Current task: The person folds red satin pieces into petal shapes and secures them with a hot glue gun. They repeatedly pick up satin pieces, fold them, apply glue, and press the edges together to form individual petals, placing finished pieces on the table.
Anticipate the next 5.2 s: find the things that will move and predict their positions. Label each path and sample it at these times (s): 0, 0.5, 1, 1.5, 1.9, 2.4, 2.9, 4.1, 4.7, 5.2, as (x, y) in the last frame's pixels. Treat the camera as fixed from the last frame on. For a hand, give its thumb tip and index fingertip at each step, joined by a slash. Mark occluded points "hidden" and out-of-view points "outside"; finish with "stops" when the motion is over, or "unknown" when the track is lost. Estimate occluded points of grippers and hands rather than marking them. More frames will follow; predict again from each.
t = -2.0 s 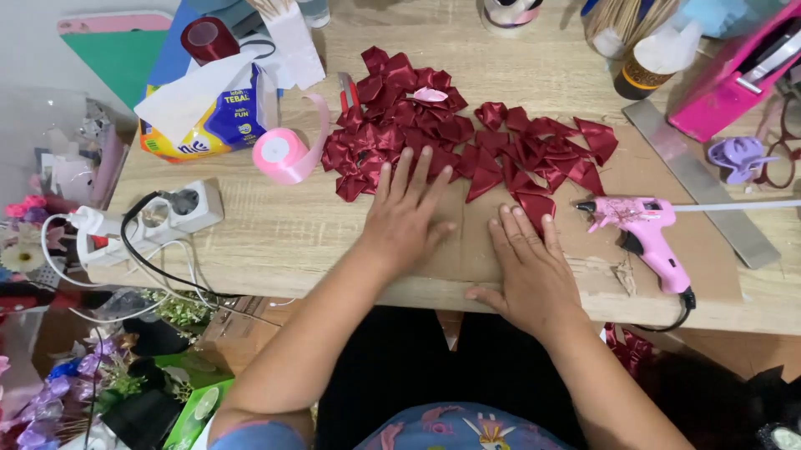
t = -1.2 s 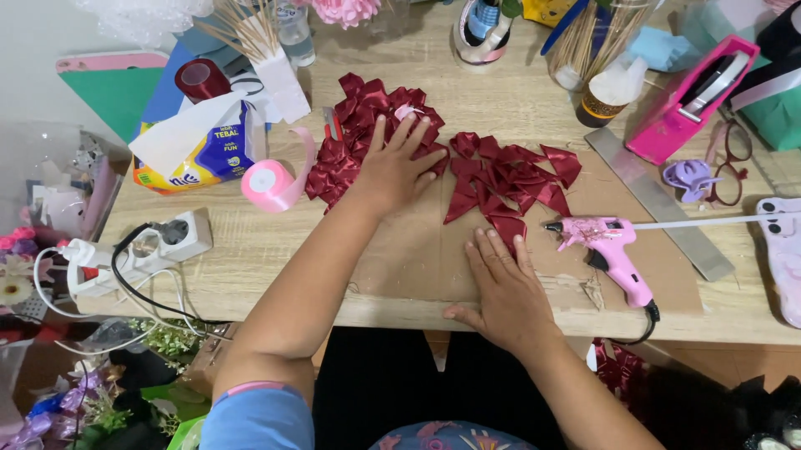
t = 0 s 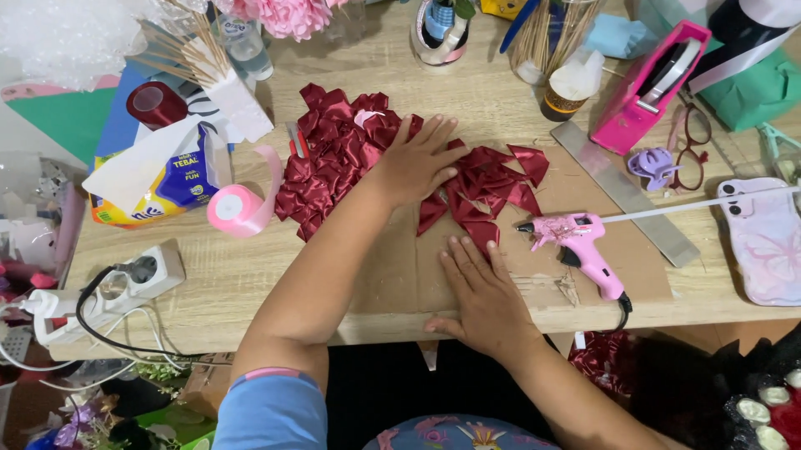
red satin piece: (431, 212) (431, 212) (433, 220) (428, 260) stops
pile of red satin petals: (340, 153) (332, 148) (340, 169) stops
left hand: (456, 171)/(467, 149) (423, 157)/(425, 139) (427, 218)/(425, 197) (419, 266)/(393, 235) (439, 298)/(397, 249) (443, 302)/(399, 249) (442, 301)/(399, 248) (442, 300)/(399, 252) (441, 303)/(398, 254) (440, 308)/(406, 260)
right hand: (420, 331)/(443, 255) (420, 331)/(442, 255) (421, 332)/(445, 259) (421, 329)/(450, 262) (422, 337)/(456, 267) (425, 331)/(456, 266) (425, 329)/(455, 265) (424, 326)/(453, 267) (422, 327)/(452, 269) (492, 333)/(508, 278)

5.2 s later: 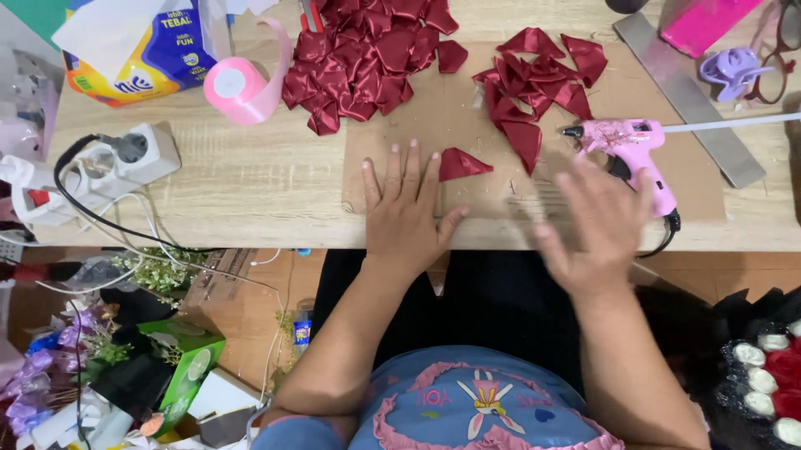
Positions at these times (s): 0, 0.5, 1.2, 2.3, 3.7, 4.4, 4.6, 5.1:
pink hot glue gun: (628, 145) (632, 142) (631, 144) (691, 166) (530, 175) (532, 189) (520, 191) (515, 192)
red satin piece: (462, 164) (462, 164) (478, 171) (465, 179) (470, 182) stops
left hand: (469, 208)/(435, 155) (463, 207)/(441, 161) (472, 186)/(473, 165) (470, 57)/(460, 6) (452, 205)/(464, 167) stops
right hand: (532, 230)/(557, 172) (624, 172)/(644, 173) (609, 180)/(634, 159) (636, 202)/(617, 196) (519, 206)/(535, 196) (512, 220)/(524, 199) (505, 222)/(512, 196) (504, 222)/(507, 195)

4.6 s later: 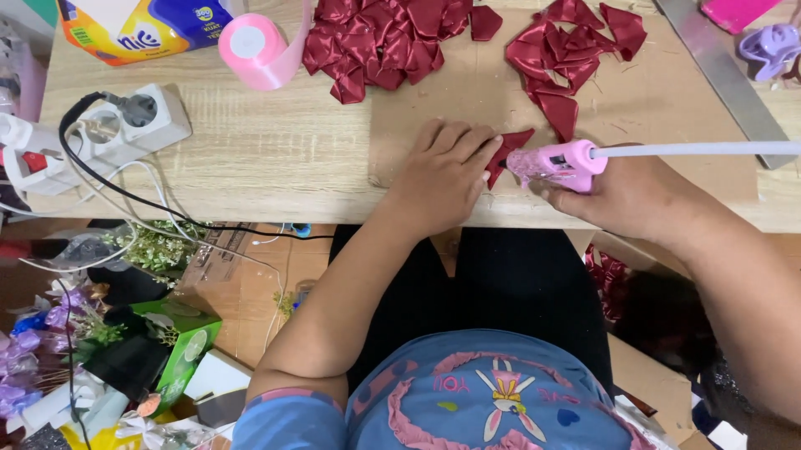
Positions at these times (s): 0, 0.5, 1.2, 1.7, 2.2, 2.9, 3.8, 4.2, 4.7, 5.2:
pink hot glue gun: (558, 165) (552, 166) (681, 128) (645, 136) (650, 130) (667, 139) stops
red satin piece: (504, 153) (506, 152) (507, 152) (504, 150) (501, 153) (519, 183) (519, 259) (516, 258) (524, 265) (519, 265)
left hand: (485, 179)/(497, 139) (487, 180)/(498, 140) (486, 170)/(499, 140) (485, 157)/(496, 127) (496, 143)/(499, 126) (511, 175)/(512, 165) (525, 223)/(537, 227) (524, 228)/(538, 234) (527, 243)/(539, 249) (532, 239)/(537, 252)
right hand: (542, 197)/(547, 171) (540, 197)/(541, 170) (658, 176)/(670, 173) (648, 169)/(658, 163) (660, 154)/(666, 138) (577, 190)/(594, 157) (551, 237)/(549, 239) (542, 239)/(544, 241) (542, 242)/(541, 242) (541, 248)/(554, 221)

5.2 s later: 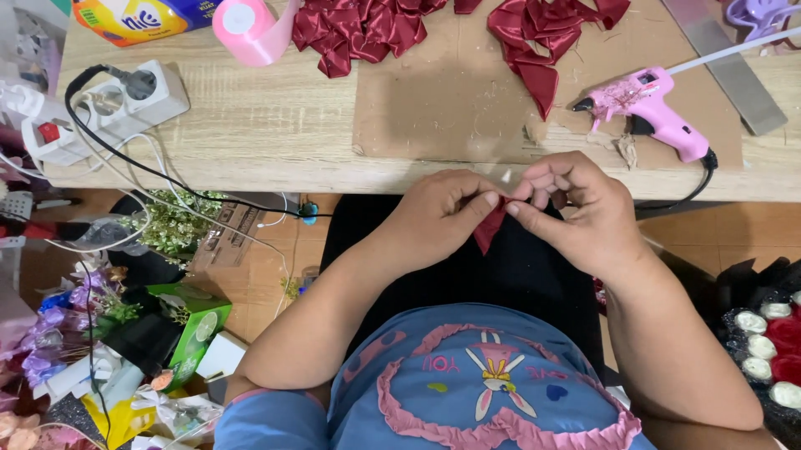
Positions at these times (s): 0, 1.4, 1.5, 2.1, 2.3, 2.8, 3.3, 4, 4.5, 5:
red satin piece: (489, 222) (483, 235) (485, 234) (487, 203) (487, 204) (485, 207) stops
left hand: (496, 192)/(505, 208) (485, 218)/(490, 185) (490, 219)/(494, 202) (478, 187)/(476, 178) (477, 194)/(472, 177) (486, 218)/(455, 172) (491, 232)/(453, 168) (494, 236)/(457, 172) (490, 226)/(454, 168) (478, 216)/(455, 168)
right hand: (513, 208)/(524, 179) (500, 229)/(518, 191) (501, 229)/(518, 191) (496, 227)/(493, 230) (501, 232)/(500, 230) (508, 219)/(512, 216) (507, 224)/(533, 198) (498, 223)/(502, 228) (493, 224)/(516, 179) (497, 224)/(528, 197)

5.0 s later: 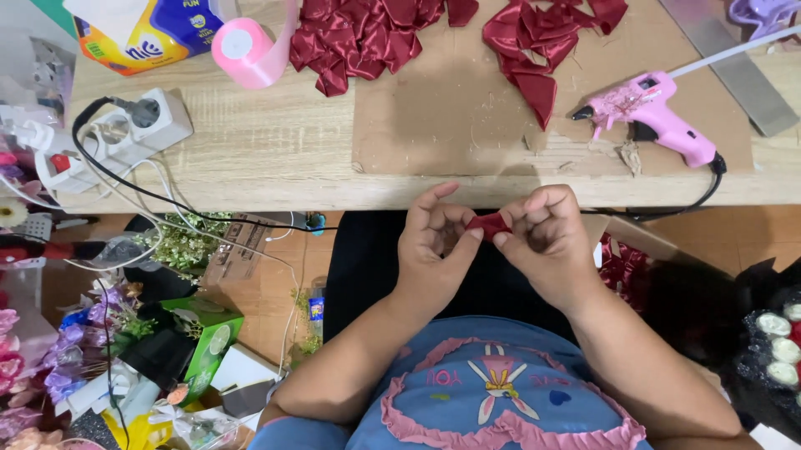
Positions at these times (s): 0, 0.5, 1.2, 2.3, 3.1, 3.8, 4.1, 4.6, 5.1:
red satin piece: (488, 224) (331, 38) hidden hidden hidden hidden hidden hidden hidden
red satin petal: hidden hidden hidden (459, 175) (407, 156) (336, 194) (393, 204) (424, 233) (436, 242)
left hand: (479, 231)/(453, 184) (339, 36)/(328, 21) (319, 14)/outside (398, 87)/(407, 83) (260, 58)/(260, 53) (313, 196)/(300, 190) (373, 206)/(362, 197) (401, 231)/(402, 219) (406, 234)/(413, 230)
right hand: (499, 236)/(529, 209) (529, 240)/(554, 196) (558, 233)/(575, 200) (458, 197)/(478, 128) (412, 161)/(415, 154) (390, 151)/(396, 64) (398, 221)/(394, 196) (429, 235)/(426, 236) (436, 243)/(434, 242)

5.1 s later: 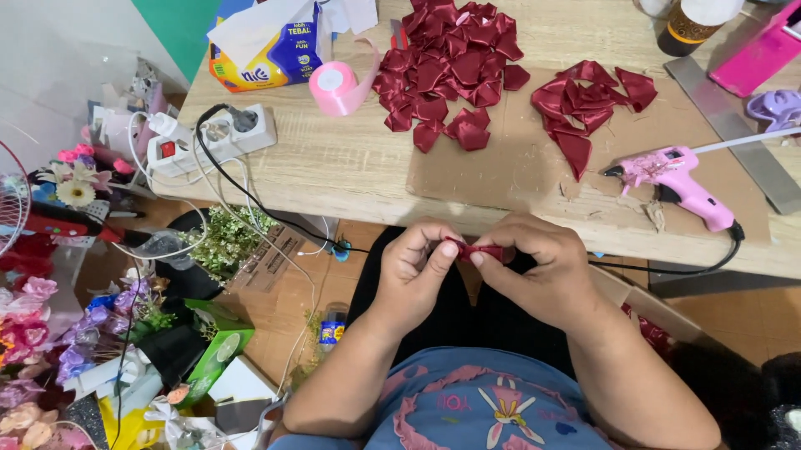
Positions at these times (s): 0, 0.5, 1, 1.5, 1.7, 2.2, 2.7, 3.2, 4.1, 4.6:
pink hot glue gun: (666, 174) (666, 174) (666, 174) (666, 175) (662, 179) (685, 175) (616, 185) (601, 181) (613, 187) (616, 190)
red satin petal: (478, 251) (466, 230) hidden hidden hidden hidden hidden hidden hidden hidden
red satin piece: hidden hidden (553, 98) (553, 98) (553, 100) (525, 171) (511, 198) stops
red satin petal: (471, 134) (471, 134) (471, 134) (474, 130) (476, 128) (479, 123) (488, 137) (488, 137) (506, 139) (512, 140)
left hand: (452, 242)/(458, 241) (439, 217)/(447, 217) (405, 91)/(396, 67) (536, 88)/(529, 97) (536, 102)/(538, 80) (507, 167)/(512, 160) (499, 199)/(497, 194) (488, 189)/(491, 176) (502, 145)/(487, 130) (506, 154)/(518, 125)
right hand: (479, 251)/(477, 249) (478, 253)/(482, 226) (557, 270)/(558, 254) (669, 214)/(699, 178) (667, 216)/(691, 179) (664, 210)/(748, 177) (589, 225)/(590, 203) (579, 207)/(575, 191) (572, 204)/(583, 208) (582, 206)/(590, 202)

